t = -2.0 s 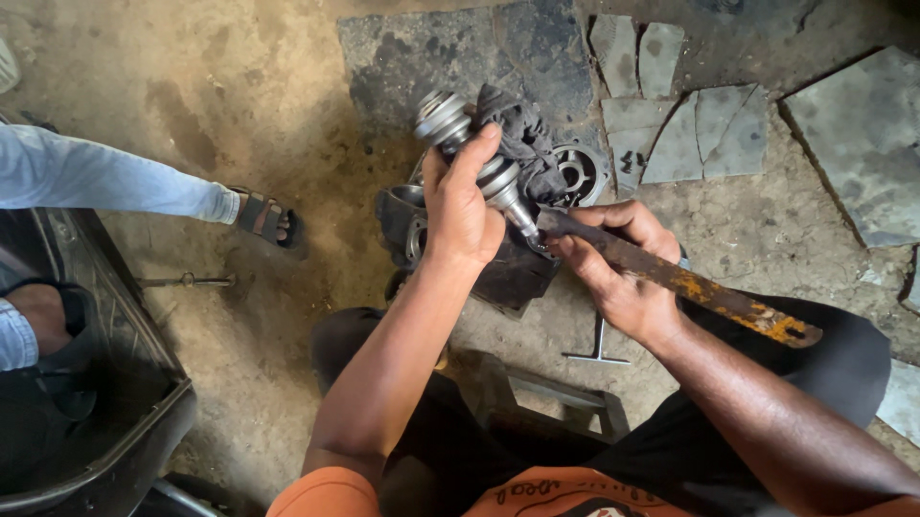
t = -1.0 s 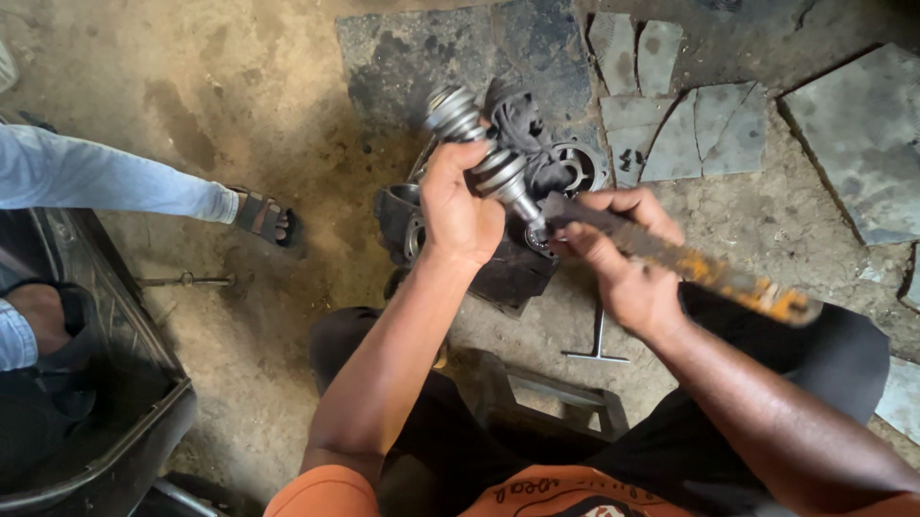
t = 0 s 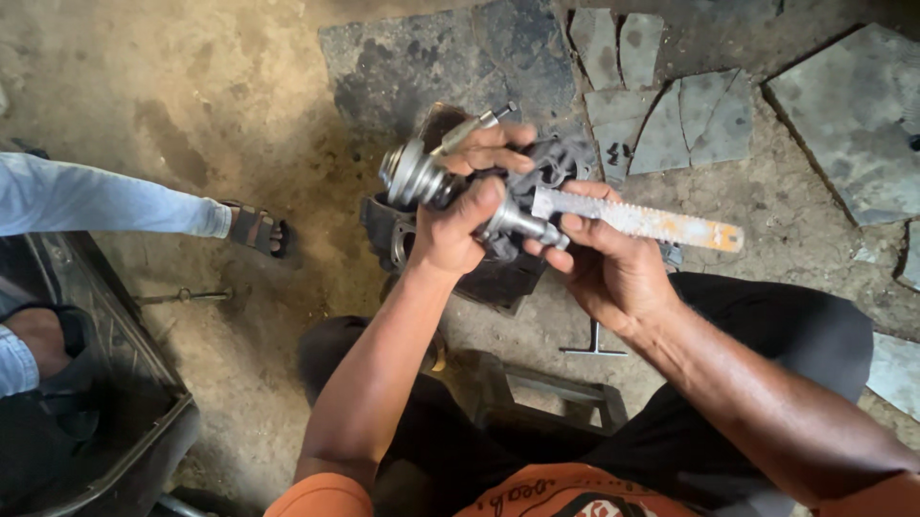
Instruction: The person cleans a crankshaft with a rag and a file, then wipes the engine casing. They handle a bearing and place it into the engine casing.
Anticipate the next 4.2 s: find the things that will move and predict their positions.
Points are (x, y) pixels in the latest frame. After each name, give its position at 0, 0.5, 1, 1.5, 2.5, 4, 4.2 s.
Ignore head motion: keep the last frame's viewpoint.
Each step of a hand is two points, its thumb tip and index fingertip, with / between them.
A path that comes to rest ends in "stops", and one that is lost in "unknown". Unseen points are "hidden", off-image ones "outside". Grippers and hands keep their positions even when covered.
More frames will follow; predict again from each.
steel crankshaft: (471, 201) (446, 175) (448, 178) (456, 177) (460, 175) (459, 171) (466, 174)
rusty orange flat file blade: (638, 220) (661, 238) (646, 250) (657, 253) (667, 270) (655, 293) (663, 289)
dark grey rag: (546, 172) (469, 230) (470, 237) stops
left hand: (498, 190)/(520, 170) (466, 146)/(462, 135) (466, 141)/(469, 132) (479, 149)/(478, 136) (484, 143)/(475, 131) (476, 130)/(473, 130) (483, 136)/(479, 132)
right hand: (573, 222)/(571, 190) (553, 233)/(562, 206) (545, 240)/(553, 216) (549, 241)/(558, 225) (548, 247)/(564, 231) stops

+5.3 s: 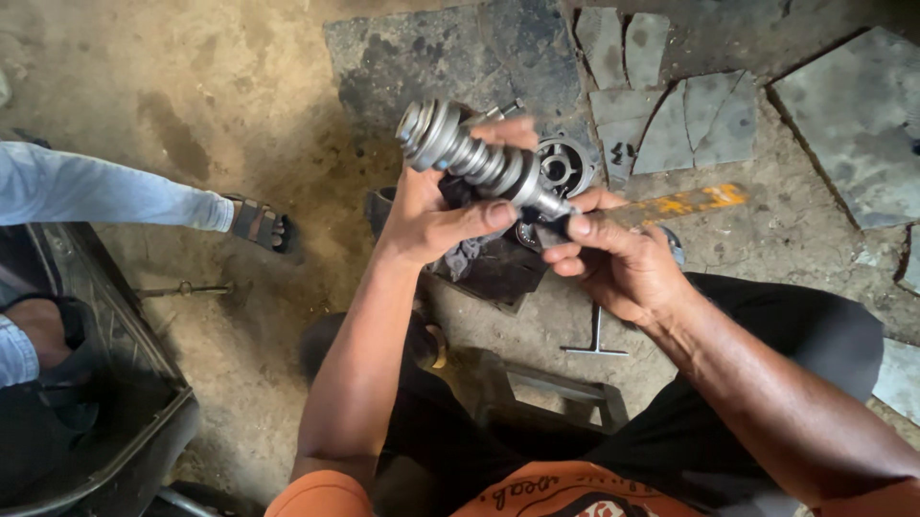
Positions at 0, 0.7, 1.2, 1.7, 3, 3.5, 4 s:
rusty orange flat file blade: (661, 207) (698, 215) (679, 218) (687, 217) (688, 218) (702, 222) (704, 242)
dark grey rag: (463, 256) (469, 235) (479, 232) (485, 229) (488, 232) stops
left hand: (507, 208)/(510, 134) (494, 145)/(489, 147) (500, 142)/(496, 143) (507, 148)/(505, 148) (510, 149)/(508, 146) (511, 146)/(507, 148) (518, 146)/(515, 150)
right hand: (581, 221)/(575, 209) (577, 213)/(589, 184) (572, 212)/(579, 199) (574, 214)/(584, 204) (569, 219)/(573, 213) stops

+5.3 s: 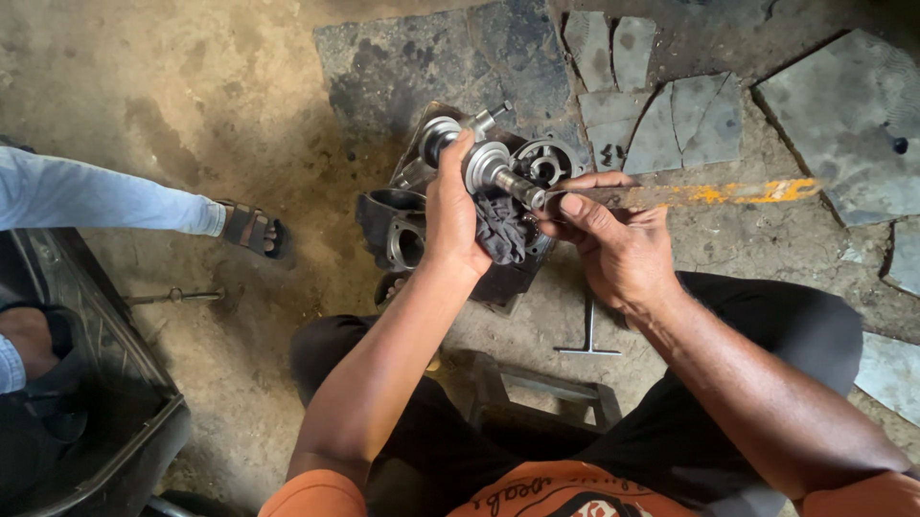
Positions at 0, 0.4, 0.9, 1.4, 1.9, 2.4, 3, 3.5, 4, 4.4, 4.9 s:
steel crankshaft: (480, 164) (485, 166) (482, 165) (474, 164) (474, 162) (478, 166) (469, 160) (477, 160) (337, 124) (350, 160) (488, 177)
rusty orange flat file blade: (681, 195) (680, 191) (692, 191) (721, 181) (725, 188) (670, 192) (710, 188) (680, 195) (523, 193) (517, 202) (507, 216)
dark grey rag: (502, 228) (507, 232) (503, 230) (499, 228) (494, 222) (501, 228) (492, 223) (499, 229) (381, 182) (387, 216) (510, 228)
left hand: (460, 131)/(493, 139) (466, 135)/(497, 147) (463, 136)/(496, 146) (461, 137)/(477, 141) (451, 129)/(481, 135) (456, 136)/(488, 143) (457, 131)/(471, 134) (483, 143)/(482, 137) (326, 104)/(336, 116) (341, 138)/(346, 144) (482, 165)/(499, 160)
right hand: (574, 199)/(574, 193) (569, 201)/(568, 193) (566, 208)/(567, 201) (564, 214)/(566, 209) (577, 199)/(580, 186) (572, 195)/(567, 186) (593, 191)/(592, 180) (565, 196)/(569, 181) (533, 260)/(542, 247) (515, 275)/(524, 255) (499, 244)/(490, 207)

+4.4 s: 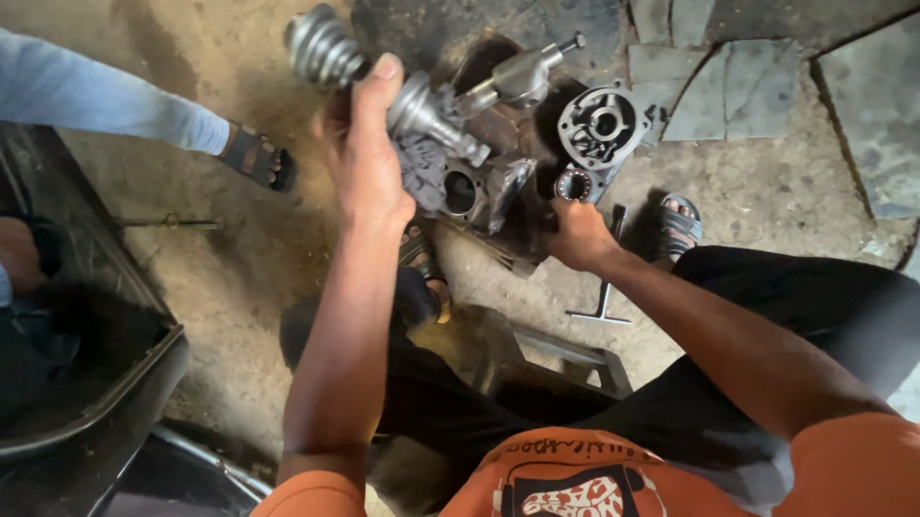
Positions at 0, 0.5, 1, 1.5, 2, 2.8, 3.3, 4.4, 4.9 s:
steel crankshaft: (385, 93) (549, 127) (524, 98) (539, 103) (554, 113) (508, 107) (518, 116) (506, 111) (506, 112)
rusty orange flat file blade: (569, 159) (565, 177) (560, 203) stops
dark grey rag: (424, 165) (562, 189) (648, 145) (587, 190) (607, 202) (616, 210) (600, 215) stops
left hand: (379, 65)/(381, 73) (547, 112)/(561, 107) (534, 71)/(530, 74) (556, 92)/(557, 103) (568, 97)/(583, 113) (481, 58)/(515, 69) (497, 69)/(526, 86) (480, 66)/(511, 76) (486, 69)/(508, 84)
right hand: (539, 238)/(551, 217) (547, 207)/(537, 162) (646, 176)/(657, 148) (589, 204)/(614, 172) (628, 186)/(628, 164) (623, 187)/(619, 201) (597, 190)/(613, 176) (587, 193)/(605, 168) (591, 187)/(603, 173)

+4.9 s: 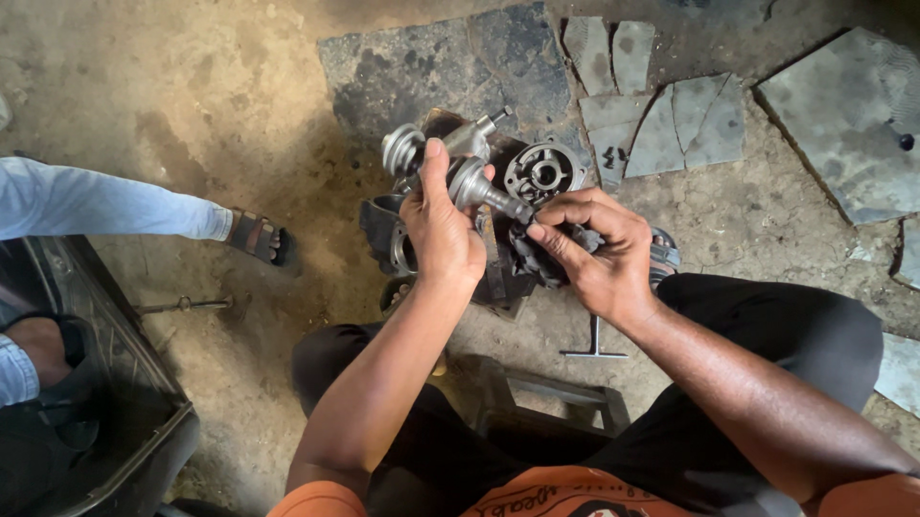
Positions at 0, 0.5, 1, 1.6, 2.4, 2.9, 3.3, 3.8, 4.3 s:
dark grey rag: (548, 254) (556, 250) (541, 261) (557, 292) (552, 263) (544, 283) (559, 293) (561, 260) (551, 263)
left hand: (432, 145)/(456, 153) (440, 146)/(459, 156) (447, 151)/(465, 156) (457, 162)/(481, 165) (435, 151)/(466, 163) (459, 160)/(487, 166) (422, 143)/(461, 153) (415, 140)/(449, 152) (437, 150)/(472, 161)
right hand: (534, 232)/(542, 220) (547, 231)/(551, 217) (546, 230)/(552, 225) (563, 233)/(548, 226) (540, 240)/(546, 218) (552, 238)/(549, 234) (555, 241)/(539, 241) (553, 230)/(554, 218) (536, 244)/(541, 220)

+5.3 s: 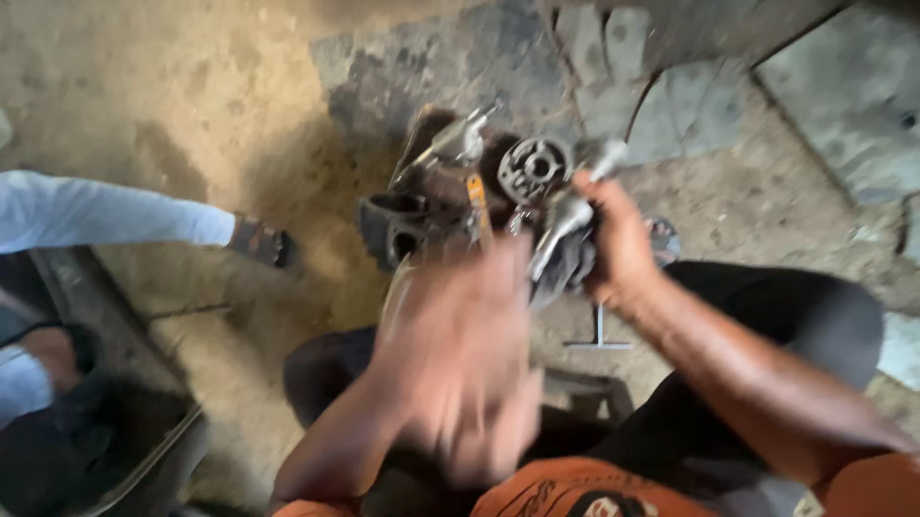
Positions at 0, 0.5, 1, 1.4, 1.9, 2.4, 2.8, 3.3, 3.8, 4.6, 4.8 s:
steel crankshaft: (578, 205) (624, 172) (646, 162) (641, 170) (639, 163) (602, 166) (582, 174) (570, 184) (579, 186) (582, 186) (597, 178)
dark grey rag: (566, 264) (591, 230) (606, 215) (603, 226) (599, 220) (584, 227) (574, 235) (561, 243) (571, 248) (571, 246) (583, 238)
left hand: (534, 333)/(516, 276) outside/(589, 499) outside outside outside/(593, 469) (530, 417)/(507, 350) (532, 424)/(512, 352) (403, 201)/(345, 210) (410, 215)/(378, 202) (427, 217)/(429, 170) (424, 213)/(425, 169)
right hand: (583, 179)/(558, 197) (638, 146)/(610, 152) (661, 140)/(639, 142) (656, 144)/(635, 149) (653, 138)/(635, 138) (608, 140)/(597, 146) (586, 146)/(569, 160) (574, 161)/(556, 172) (585, 159)/(568, 169) (584, 164)/(580, 166) (603, 162)/(595, 163)

